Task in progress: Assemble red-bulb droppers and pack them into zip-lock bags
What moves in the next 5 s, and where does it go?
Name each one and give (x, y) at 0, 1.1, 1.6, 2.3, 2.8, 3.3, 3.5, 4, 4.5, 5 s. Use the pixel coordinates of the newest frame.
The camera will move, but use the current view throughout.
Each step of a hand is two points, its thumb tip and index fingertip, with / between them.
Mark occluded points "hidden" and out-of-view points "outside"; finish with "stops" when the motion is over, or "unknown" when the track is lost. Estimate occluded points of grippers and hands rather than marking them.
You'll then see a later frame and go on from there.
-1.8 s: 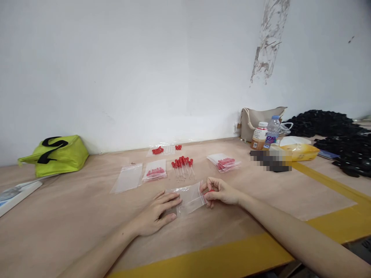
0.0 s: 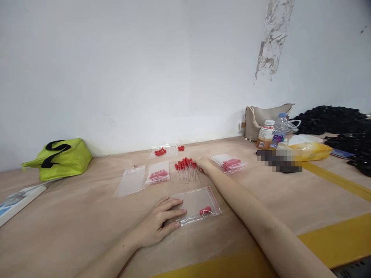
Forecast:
red-bulb dropper: (195, 170) (208, 197) (195, 206) stops
red-bulb dropper: hidden hidden hidden hidden (220, 183) (208, 199) (202, 203) (197, 208) stops
red-bulb dropper: hidden hidden hidden hidden hidden hidden hidden hidden (196, 160) (219, 178)
left hand: (179, 225)/(188, 212) (179, 222)/(186, 202) (179, 222)/(188, 207) (179, 223)/(189, 215) (179, 222)/(188, 212) (179, 222)/(188, 204) unknown
right hand: (192, 160)/(196, 163) (215, 192)/(217, 188) (209, 192)/(213, 197) unknown

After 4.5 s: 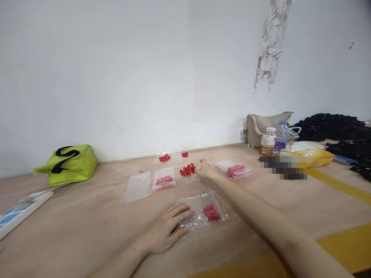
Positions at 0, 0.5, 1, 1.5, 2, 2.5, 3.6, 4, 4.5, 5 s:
red-bulb dropper: (201, 166) (224, 183) (211, 198) (201, 206) (201, 206) (201, 206) (201, 206) hidden hidden hidden
red-bulb dropper: hidden hidden hidden hidden (197, 174) (205, 174) (220, 185) (211, 193) (201, 199) (202, 203)
left hand: (187, 229)/(196, 213) (187, 227)/(195, 214) (187, 228)/(193, 208) (187, 226)/(194, 207) (187, 227)/(195, 214) (187, 227)/(195, 214) (188, 226)/(194, 208) (187, 227)/(193, 205) (187, 226)/(194, 206) (187, 227)/(194, 209)
right hand: (197, 171)/(200, 162) (223, 183)/(227, 171) (218, 189)/(221, 188) (215, 202)/(212, 198) (202, 176)/(203, 179) (206, 177)/(206, 174) (221, 181)/(227, 179) (212, 193)/(217, 190) (209, 197)/(208, 194) (212, 193)/(210, 190)

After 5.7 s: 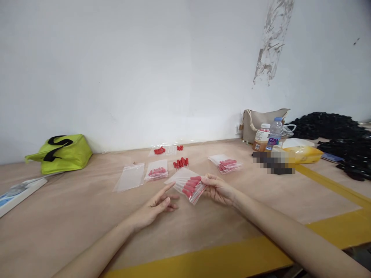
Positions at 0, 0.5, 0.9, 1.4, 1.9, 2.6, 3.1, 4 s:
clear zip-lock bag: (187, 185) (159, 189) (156, 168) stops
clear zip-lock bag: (130, 178) (130, 178) (130, 178) (132, 174) (137, 163) (194, 202) stops
red-bulb dropper: hidden hidden hidden hidden hidden (189, 167) (193, 173) (205, 190)
left hand: (170, 198)/(174, 184) (161, 184)/(156, 179) (159, 165)/(154, 163) (136, 177)/(130, 180) (134, 168)/(138, 163) (180, 210)/(188, 203) (180, 212)/(188, 206) (179, 212)/(186, 196)
right hand: (202, 180)/(207, 181) (195, 197)/(197, 196) (206, 181)/(210, 182) (206, 182)/(210, 184) (205, 183)/(208, 183) (187, 163)/(189, 166) unknown

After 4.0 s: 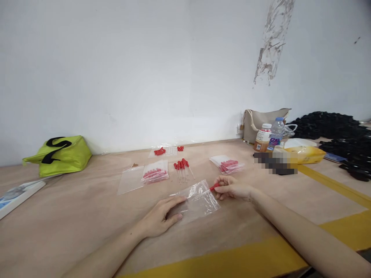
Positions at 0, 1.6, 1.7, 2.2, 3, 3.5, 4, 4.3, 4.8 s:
red-bulb dropper: (207, 192) (194, 201) stops
red-bulb dropper: hidden (198, 165) (205, 169) (213, 182) (195, 197) (191, 194) stops
red-bulb dropper: hidden hidden hidden hidden hidden (187, 168) (188, 167) (210, 166) (218, 176)
right hand: (215, 188)/(217, 184) (199, 167)/(197, 157) (206, 168)/(206, 156) (214, 177)/(221, 171) (208, 194)/(202, 187) (193, 169)/(194, 167) (189, 167)/(188, 162) (209, 166)/(211, 156) (218, 171)/(222, 163)

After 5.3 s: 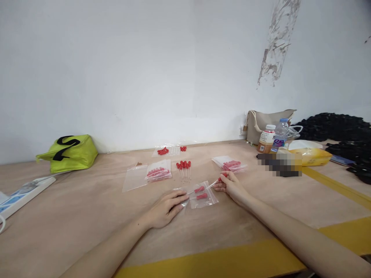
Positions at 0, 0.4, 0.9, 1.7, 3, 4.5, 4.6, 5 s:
red-bulb dropper: (216, 181) (209, 188) (195, 195) (195, 195) (195, 195) hidden hidden hidden
red-bulb dropper: hidden hidden hidden (204, 165) (206, 191) (195, 195) stops
red-bulb dropper: hidden hidden hidden hidden hidden (196, 169) (200, 170) (220, 176)
right hand: (218, 175)/(221, 173) (210, 188)/(212, 183) (210, 179)/(209, 176) (204, 164)/(205, 155) (209, 191)/(210, 187) (190, 169)/(192, 168) unknown

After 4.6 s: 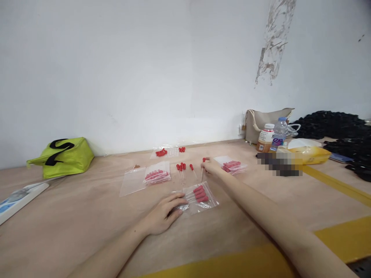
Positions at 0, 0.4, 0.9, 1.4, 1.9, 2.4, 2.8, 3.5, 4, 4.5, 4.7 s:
clear zip-lock bag: (196, 198) (196, 198) (196, 198) (195, 198) (195, 200) (197, 204) (201, 164) (199, 169) stops
clear zip-lock bag: (133, 181) (133, 181) (133, 181) (133, 181) (133, 181) (133, 181) (134, 179) (126, 180) (183, 197) (194, 203) (193, 202)
red-bulb dropper: (199, 172) (220, 178) (217, 184) (211, 193) (196, 202) hidden hidden hidden hidden hidden hidden
red-bulb dropper: (193, 171) (193, 171) (193, 171) (193, 171) (193, 171) (193, 171) (193, 171) (213, 174) (215, 175) (225, 186) (227, 189)
left hand: (181, 211)/(190, 204) (181, 211)/(190, 203) (182, 211)/(191, 202) (181, 210)/(190, 200) (181, 211)/(189, 198) (170, 196)/(174, 189) (136, 180)/(130, 179) (129, 183)/(128, 186) (166, 197)/(169, 200) (182, 214)/(187, 200) (181, 212)/(186, 199)

